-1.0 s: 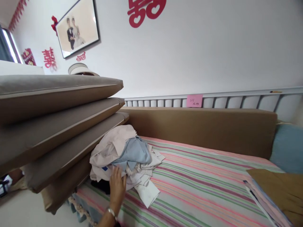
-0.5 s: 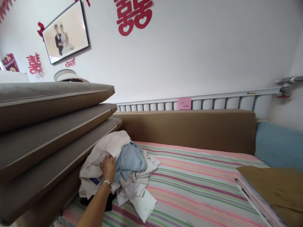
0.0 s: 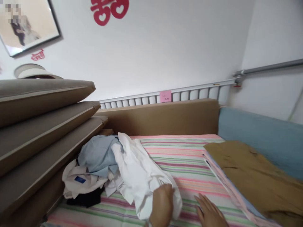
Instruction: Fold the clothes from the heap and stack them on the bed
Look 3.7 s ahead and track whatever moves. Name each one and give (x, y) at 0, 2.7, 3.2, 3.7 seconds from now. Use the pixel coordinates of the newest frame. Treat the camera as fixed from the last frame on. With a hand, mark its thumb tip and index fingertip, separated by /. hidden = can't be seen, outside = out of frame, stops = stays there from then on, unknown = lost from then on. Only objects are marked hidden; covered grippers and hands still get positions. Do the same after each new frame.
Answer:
white shirt: (142, 173) hidden (166, 162) (167, 154)

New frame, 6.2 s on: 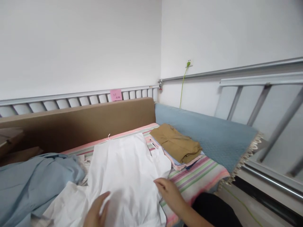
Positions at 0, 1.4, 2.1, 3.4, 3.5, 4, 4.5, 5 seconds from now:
white shirt: (124, 180) (120, 188) (119, 190) (119, 175) (118, 175) (115, 177) (120, 189) (121, 190)
left hand: (114, 202)/(115, 192) (92, 195)/(94, 189) outside (101, 209)/(110, 195) (105, 207)/(112, 191) (113, 204)/(118, 204) outside outside
right hand: (157, 185)/(154, 186) (131, 171)/(129, 165) outside (147, 193)/(143, 190) (146, 194)/(142, 192) (141, 200)/(134, 196) outside outside

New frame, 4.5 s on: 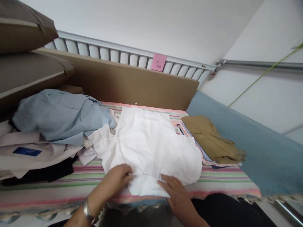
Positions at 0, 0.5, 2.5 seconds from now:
left hand: (131, 178)/(132, 176) (119, 164)/(120, 164) (151, 161)/(151, 152)
right hand: (171, 195)/(157, 182) (138, 192)/(131, 181) (197, 148)/(193, 148)

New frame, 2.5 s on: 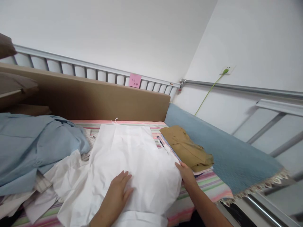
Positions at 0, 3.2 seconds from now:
white shirt: (125, 173) (120, 157)
left hand: (130, 188)/(131, 176) (126, 168)/(122, 166)
right hand: (175, 161)/(172, 161) (145, 138)/(143, 139)

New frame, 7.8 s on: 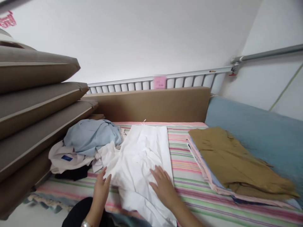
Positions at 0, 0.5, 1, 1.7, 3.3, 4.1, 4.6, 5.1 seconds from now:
white shirt: (143, 167) (138, 162) (134, 158) (138, 149) (151, 154) (150, 155) (145, 161) (146, 170)
left hand: (111, 174)/(108, 168) (108, 162)/(106, 165) (107, 158)/(107, 160) (114, 155)/(113, 160) unknown
right hand: (152, 182)/(151, 171) (150, 174)/(150, 169) (141, 163)/(140, 161) (126, 138)/(128, 136) (150, 134)/(149, 130) (148, 131)/(148, 127) (142, 138)/(142, 136) (154, 153)/(158, 145)

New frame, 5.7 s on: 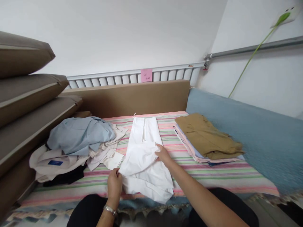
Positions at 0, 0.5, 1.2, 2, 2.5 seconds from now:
white shirt: (146, 159) (147, 161) (146, 148) (147, 154) (150, 148)
left hand: (119, 172)/(121, 169) (119, 178)/(124, 171) (120, 159)/(132, 156) (125, 175)/(134, 166) (149, 156)/(153, 149)
right hand: (154, 151)/(155, 143) (162, 152)/(159, 143) (165, 169)/(157, 162) (167, 176)/(158, 169) (166, 150)/(161, 148)

